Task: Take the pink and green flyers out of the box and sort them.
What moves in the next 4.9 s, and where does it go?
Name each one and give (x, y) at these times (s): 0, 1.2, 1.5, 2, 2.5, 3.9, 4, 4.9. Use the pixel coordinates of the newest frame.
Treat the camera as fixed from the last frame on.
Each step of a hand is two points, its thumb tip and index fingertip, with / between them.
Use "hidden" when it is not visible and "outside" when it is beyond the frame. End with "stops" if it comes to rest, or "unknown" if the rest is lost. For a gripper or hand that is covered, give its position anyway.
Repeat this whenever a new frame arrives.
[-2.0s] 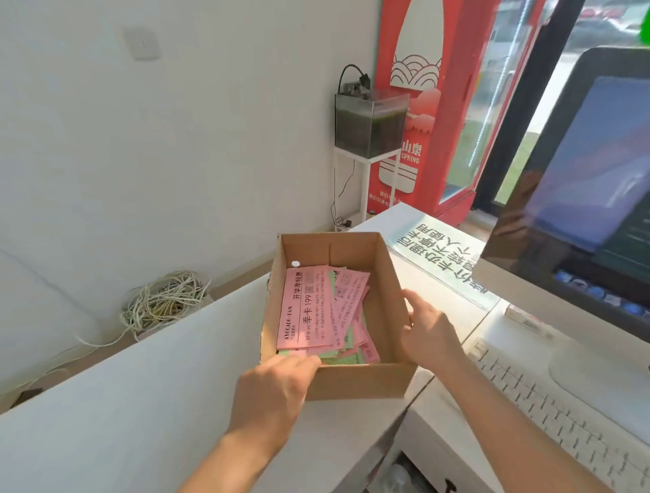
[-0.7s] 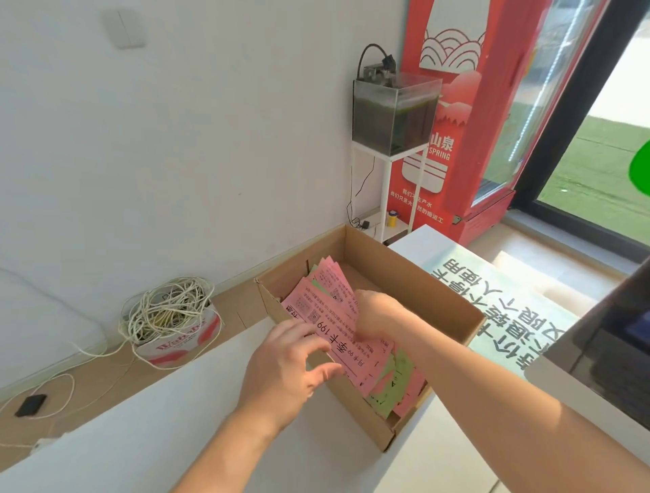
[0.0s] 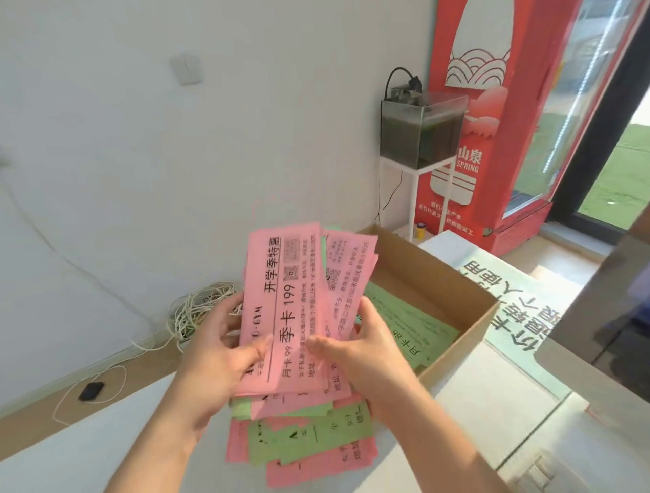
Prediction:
mixed pile of pink and green flyers: (303, 351) outside outside outside outside outside stops
left hand: (275, 336)/(258, 290) outside outside outside outside outside outside outside/(87, 475)
right hand: (307, 338)/(325, 304) outside outside outside outside (197, 480)/(199, 469) (197, 470)/(200, 453) (176, 448)/(183, 417)

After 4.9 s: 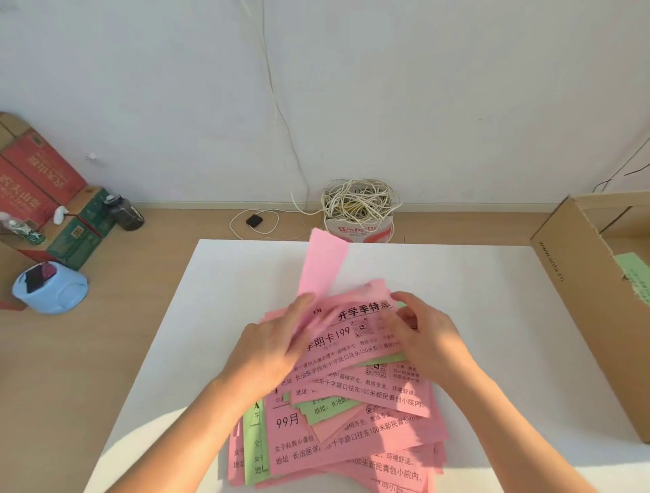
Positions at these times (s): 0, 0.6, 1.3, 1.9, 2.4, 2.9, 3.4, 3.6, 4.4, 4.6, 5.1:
stack of pink flyers: (330, 320) (336, 303) (339, 301) (381, 380) (329, 271) (333, 277) (330, 280) (300, 284) (238, 266) stops
left hand: (318, 327)/(321, 290) (324, 342)/(325, 304) (317, 357)/(312, 274) (350, 434)/(361, 377) (283, 281)/(277, 266) (290, 290)/(291, 260) (286, 287)/(279, 259) (246, 285)/(235, 246) (227, 294)/(236, 286) (235, 297)/(236, 277) (364, 418)/(377, 369)
right hand: (382, 311)/(388, 289) (383, 320)/(398, 284) (394, 379)/(398, 328) (450, 364)/(432, 322) (398, 270)/(390, 211) (394, 277)/(379, 242) (377, 286)/(383, 235) (350, 281)/(358, 235) (285, 320)/(295, 277) (337, 372)/(354, 312) (433, 413)/(454, 345)

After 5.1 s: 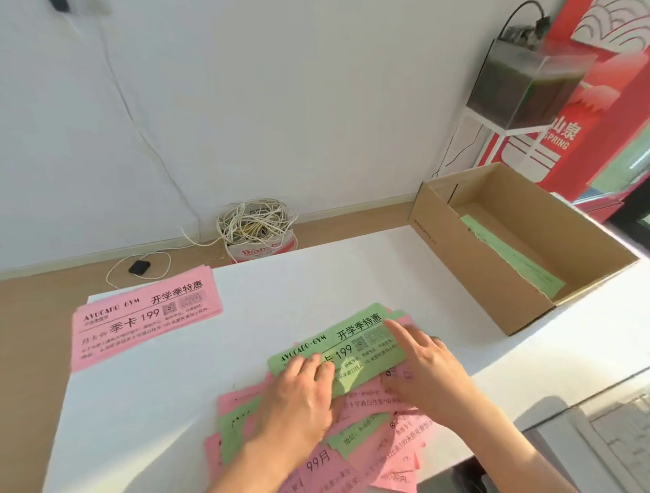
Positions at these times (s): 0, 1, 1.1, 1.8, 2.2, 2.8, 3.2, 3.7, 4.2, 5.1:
green 199 flyer: (340, 351) (336, 328) (319, 313) (310, 281) stops
stack of pink flyers: hidden (369, 372) (369, 372) (369, 372) (369, 372) (436, 373) (443, 374) (444, 361) (435, 354) (436, 351)
left hand: (331, 406)/(329, 358) (311, 362)/(320, 320) (294, 350)/(309, 323) (319, 316)/(319, 288) (390, 400)/(367, 354) (439, 424)/(408, 396) (439, 401)/(426, 343) (424, 393)/(433, 350) (441, 418)/(415, 359) (431, 395)/(420, 367)
right hand: (384, 374)/(383, 313) (394, 383)/(401, 298) (394, 393)/(381, 322) (396, 391)/(379, 330) (426, 382)/(418, 312) (488, 347)/(471, 360) (496, 371)/(476, 355) (481, 361)/(461, 367) (477, 380)/(466, 349) (467, 379)/(462, 345)

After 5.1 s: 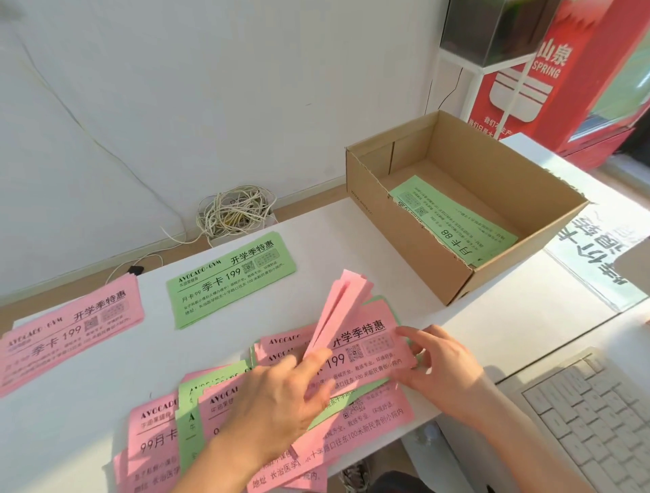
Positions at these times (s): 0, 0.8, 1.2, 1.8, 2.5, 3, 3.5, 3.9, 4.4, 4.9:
stack of pink flyers: (335, 341) (316, 327) (321, 341) (324, 339) (280, 314) (308, 329) stops
bunch of green 365 flyers: hidden (340, 384) (340, 384) (340, 384) (337, 361) (335, 381) stops
left hand: (334, 386)/(330, 356) (315, 369)/(279, 379) (289, 348)/(271, 295) (301, 364)/(309, 323) (300, 359)/(302, 362) (290, 357)/(286, 307) (327, 395)/(321, 350) (313, 375)/(318, 366) (296, 363)/(291, 366) (291, 361)/(290, 362)
right hand: (389, 361)/(388, 324) (416, 313)/(397, 309) (390, 341)/(384, 331) (404, 327)/(395, 307) (398, 324)/(390, 316) (395, 325)/(385, 313) (385, 329)/(383, 313) (372, 305)/(381, 297) (374, 366)/(361, 319) (377, 347)/(372, 347)

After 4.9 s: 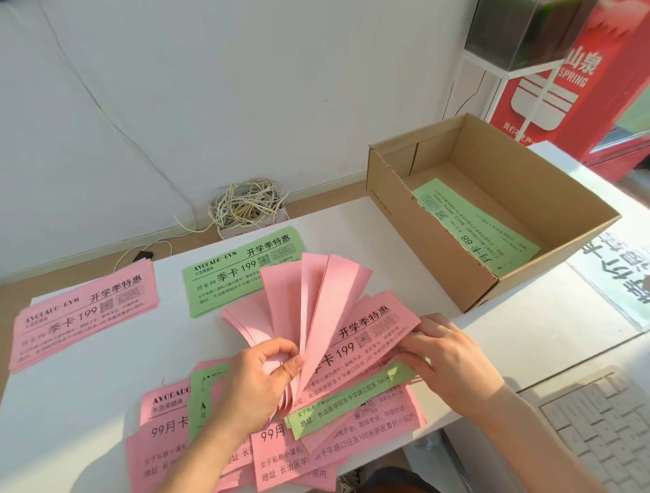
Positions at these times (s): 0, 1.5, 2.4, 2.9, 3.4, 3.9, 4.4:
stack of pink flyers: (323, 330) (360, 372) (161, 365) (38, 330) (65, 321) (33, 309) (85, 312)
left hand: (306, 358)/(305, 359) (316, 407)/(335, 375) (94, 396)/(92, 377) outside (71, 370)/(83, 322) outside (89, 335)/(86, 337)
right hand: (393, 350)/(387, 349) (388, 332)/(388, 311) (237, 341)/(226, 342) (129, 350)/(116, 328) (138, 398)/(133, 347) (201, 467)/(207, 389) (213, 441)/(204, 382)

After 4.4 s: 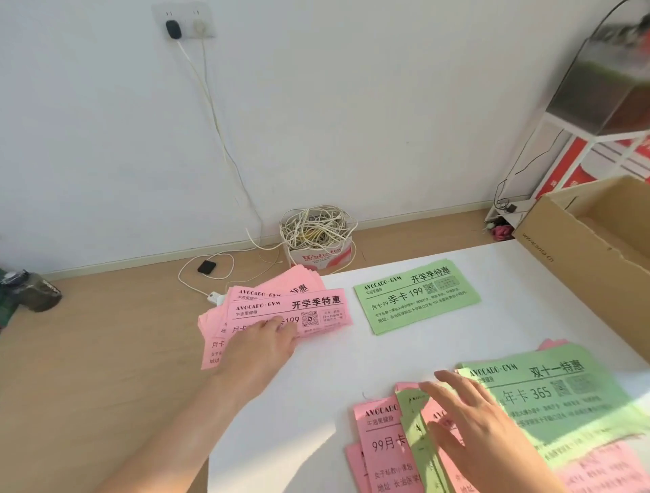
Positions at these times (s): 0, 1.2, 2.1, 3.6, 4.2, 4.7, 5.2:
open cardboard box: (599, 249) (599, 249) (599, 249) outside outside stops
stack of pink flyers: (279, 315) (295, 312) stops
bunch of green 365 flyers: (548, 401) (548, 392) (552, 396) (562, 378) (560, 372) (560, 372) (572, 373)
left hand: (290, 338)/(281, 340) (518, 417)/(516, 391) (600, 460)/(551, 408) (529, 389)/(566, 345) (564, 388)/(543, 405) (604, 417)/(526, 398) (571, 403)/(577, 336)
right hand: (435, 464)/(421, 401) (617, 419)/(593, 369) (636, 417)/(608, 374) outside (647, 369)/(617, 359) (641, 377)/(630, 389) (637, 372)/(643, 392)

